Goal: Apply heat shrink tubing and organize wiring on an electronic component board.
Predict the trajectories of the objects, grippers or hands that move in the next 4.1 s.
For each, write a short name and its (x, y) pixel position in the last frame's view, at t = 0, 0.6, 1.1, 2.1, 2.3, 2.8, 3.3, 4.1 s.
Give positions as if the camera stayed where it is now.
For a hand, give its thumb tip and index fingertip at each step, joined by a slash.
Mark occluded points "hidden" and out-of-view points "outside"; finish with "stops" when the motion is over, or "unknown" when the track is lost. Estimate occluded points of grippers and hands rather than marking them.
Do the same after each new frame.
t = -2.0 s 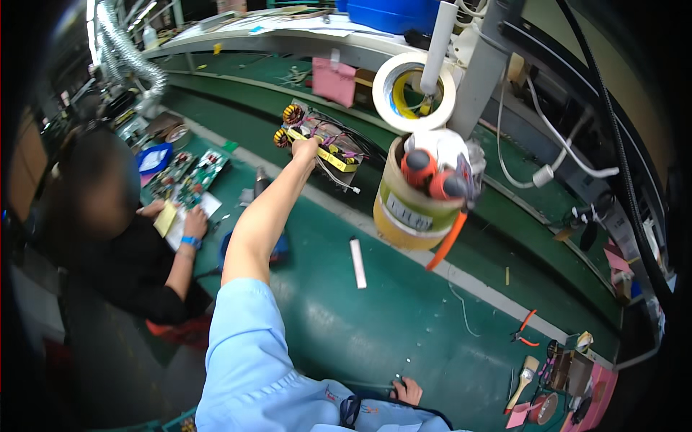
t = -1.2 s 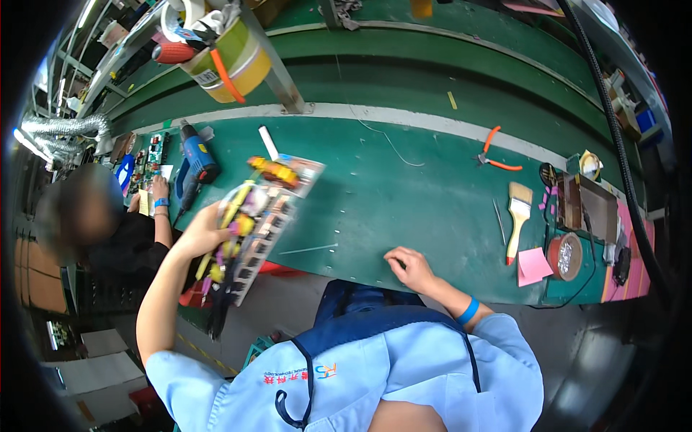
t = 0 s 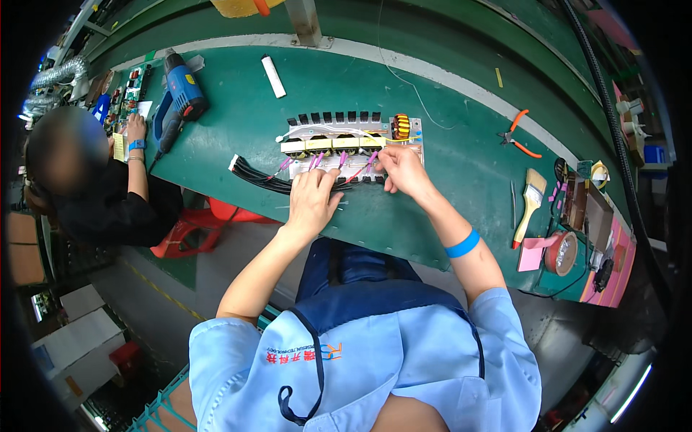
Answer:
black wire harness with white connector: (270, 181) (291, 208) (292, 210) (297, 214) (297, 215) (296, 213) (295, 214) (288, 215)
left hand: (337, 193)/(335, 180) (360, 211)/(362, 203) (356, 212)/(357, 204) (365, 217)/(367, 206) (364, 217)/(366, 206) (364, 217)/(366, 205) (363, 218)/(365, 205) (336, 202)/(332, 206)
right hand: (379, 156)/(377, 163) (375, 158)/(375, 167) (379, 171)/(376, 183) (377, 155)/(374, 164) (378, 154)/(373, 164) (377, 156)/(378, 168) (381, 163)/(382, 164) (355, 147)/(349, 156)

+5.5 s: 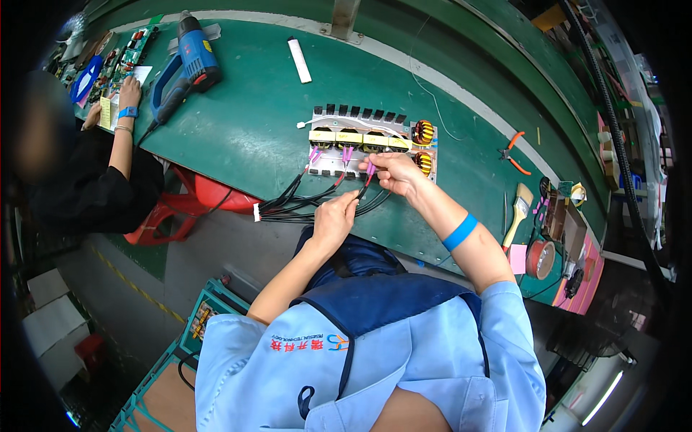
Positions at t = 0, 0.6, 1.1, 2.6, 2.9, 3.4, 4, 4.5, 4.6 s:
black wire harness with white connector: (301, 207) (300, 206) (283, 204) (296, 215) (295, 215) (291, 212) (326, 224) stops
left hand: (355, 202)/(356, 193) (356, 200)/(355, 192) (338, 180)/(331, 173) (346, 190)/(347, 199) (347, 191)/(345, 196) (342, 196)/(337, 191) (307, 202)/(305, 199) (312, 205)/(314, 203) (313, 205)/(314, 204)
right hand: (370, 154)/(366, 159) (373, 156)/(368, 160) (353, 147)/(347, 153) (348, 162)/(341, 170) (360, 160)/(352, 165) (332, 157)/(326, 162) (328, 151)/(318, 158) (322, 166)/(317, 173) (323, 156)/(316, 163)

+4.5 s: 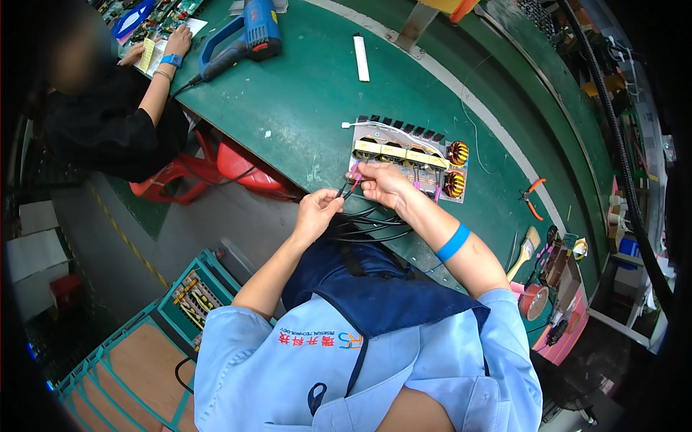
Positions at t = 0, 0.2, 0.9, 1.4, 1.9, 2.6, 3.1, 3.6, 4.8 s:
left hand: (340, 200)/(342, 199) (340, 200)/(342, 199) (343, 193)/(342, 192) (346, 184)/(348, 183) stops

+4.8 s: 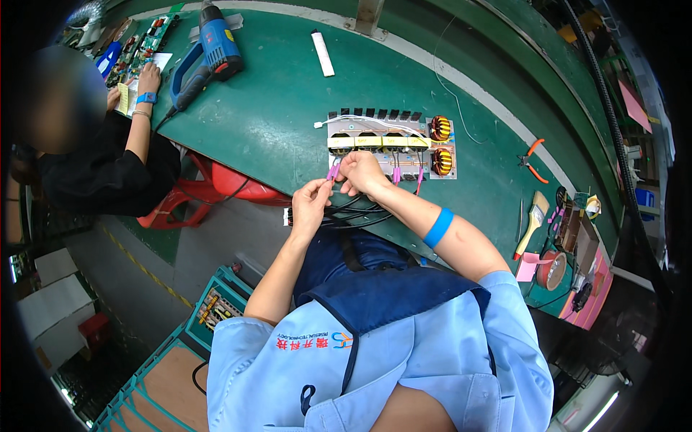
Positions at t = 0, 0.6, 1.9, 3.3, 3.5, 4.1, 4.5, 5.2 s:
blue heat gun: (220, 48) (220, 48) (220, 48) (219, 49) (219, 47) (418, 198) (533, 263) (397, 264)
black wire harness with white connector: (338, 215) (338, 215) (357, 208) (333, 204) (333, 204) (333, 204) (333, 204) (324, 213)
left hand: (329, 182)/(332, 182) (329, 182)/(333, 182) (323, 181)/(320, 178) (213, 84)/(207, 71) (215, 89)/(209, 73) (386, 262)/(390, 224) (363, 251)/(363, 238) (318, 204)/(314, 198)
right hand: (341, 167)/(339, 172) (341, 165)/(337, 170) (430, 202)/(423, 197) (438, 219)/(435, 214) (439, 218)/(436, 212) (377, 282)/(384, 243) (484, 298)/(497, 269) (389, 319)/(401, 278)

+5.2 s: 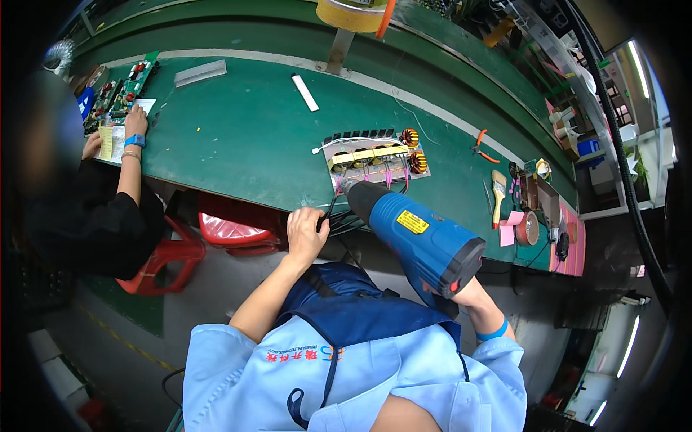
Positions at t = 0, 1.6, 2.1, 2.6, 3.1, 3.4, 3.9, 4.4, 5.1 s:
blue heat gun: (418, 235) (457, 200) (459, 201) (458, 208) (455, 208) (453, 209) (464, 199) (470, 204) (471, 195)
black wire harness with white connector: (339, 221) (347, 218) (355, 210) (366, 213) (364, 213) (365, 213) (365, 212) (330, 221) (328, 222)
left hand: (325, 220)/(322, 216) (327, 223)/(322, 218) (345, 221)/(344, 204) (362, 204)/(356, 207) (356, 205)/(353, 209) (354, 207)/(352, 210) (357, 208)/(354, 211) (362, 223)/(363, 212) (361, 224)/(361, 214)
right hand: (426, 286)/(422, 252) (470, 240)/(465, 231) (471, 242)/(466, 232) (471, 251)/(463, 237) unknown

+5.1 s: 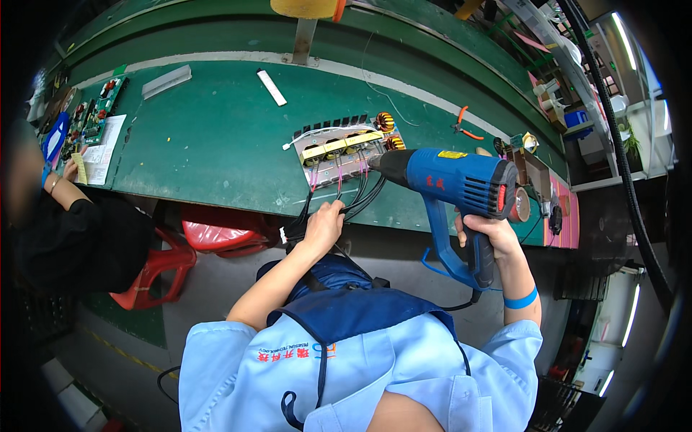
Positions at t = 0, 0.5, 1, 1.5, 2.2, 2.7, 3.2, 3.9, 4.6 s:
blue heat gun: (452, 179) (447, 189) (449, 180) (470, 183) (469, 183) (462, 182) (460, 172) (458, 181) (428, 189)
left hand: (341, 217)/(340, 207) (341, 219)/(340, 210) (342, 219)/(341, 211) (354, 219)/(355, 199) (363, 201)/(359, 202) (365, 203)/(360, 203) (365, 203)/(360, 203) (364, 207)/(359, 203) (347, 240)/(350, 219)
right hand: (465, 222)/(459, 209) (463, 233)/(456, 218) (462, 223)/(456, 211) (482, 220)/(474, 211) (481, 221)/(473, 211) (475, 222)/(468, 210) (470, 210)/(468, 212) (469, 222)/(464, 210) (449, 235)/(438, 218)

